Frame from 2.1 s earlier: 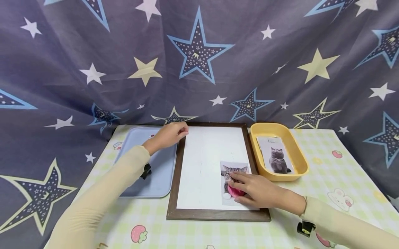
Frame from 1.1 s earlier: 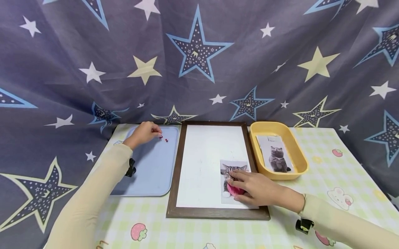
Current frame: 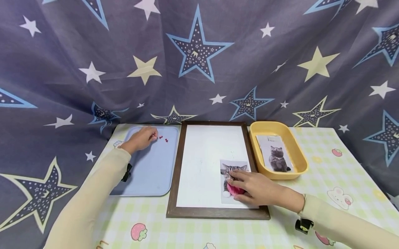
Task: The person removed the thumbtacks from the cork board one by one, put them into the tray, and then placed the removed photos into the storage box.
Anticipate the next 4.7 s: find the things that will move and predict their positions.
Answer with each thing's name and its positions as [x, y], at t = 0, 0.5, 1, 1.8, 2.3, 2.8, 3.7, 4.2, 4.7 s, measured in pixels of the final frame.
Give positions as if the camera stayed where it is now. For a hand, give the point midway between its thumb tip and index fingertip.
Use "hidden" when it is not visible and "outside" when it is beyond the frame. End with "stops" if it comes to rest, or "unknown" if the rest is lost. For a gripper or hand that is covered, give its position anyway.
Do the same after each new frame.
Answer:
left hand: [152, 138] [151, 139] [151, 140] [151, 140] [152, 140] [151, 140] [153, 136] [173, 133] [195, 142]

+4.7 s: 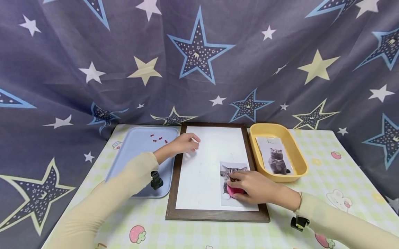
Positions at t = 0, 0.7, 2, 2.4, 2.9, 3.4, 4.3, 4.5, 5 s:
tabby cat photo with pink ball: [234, 183] [234, 183] [235, 182] [235, 182] [235, 182] [235, 182] [232, 178] stops
left hand: [194, 143] [211, 154] [218, 159] [217, 163] [218, 166] [218, 167] [216, 161] stops
right hand: [224, 188] [224, 188] [225, 188] [225, 187] [225, 186] [225, 178] [271, 130] [283, 132] [289, 138]

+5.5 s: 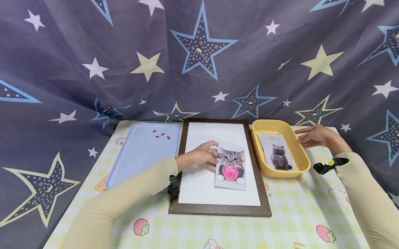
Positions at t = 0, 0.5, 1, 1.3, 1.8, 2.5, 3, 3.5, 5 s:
tabby cat photo with pink ball: [231, 167] [232, 158] [236, 142] [245, 137] [261, 135] [268, 139] [270, 140] [273, 142] [276, 146]
left hand: [215, 154] [215, 145] [219, 133] [226, 128] [243, 126] [251, 128] [255, 129] [259, 133] [261, 137]

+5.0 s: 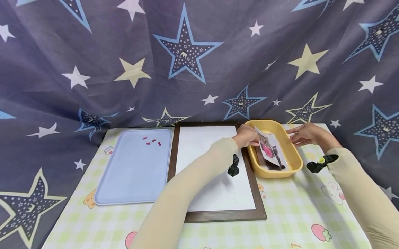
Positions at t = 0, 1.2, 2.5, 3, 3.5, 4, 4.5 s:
left hand: [253, 138] [252, 133] [254, 129] [254, 129] [254, 130] [253, 127] [236, 113]
right hand: [281, 137] [281, 136] [282, 136] [281, 136] [282, 136] [282, 136] [280, 120]

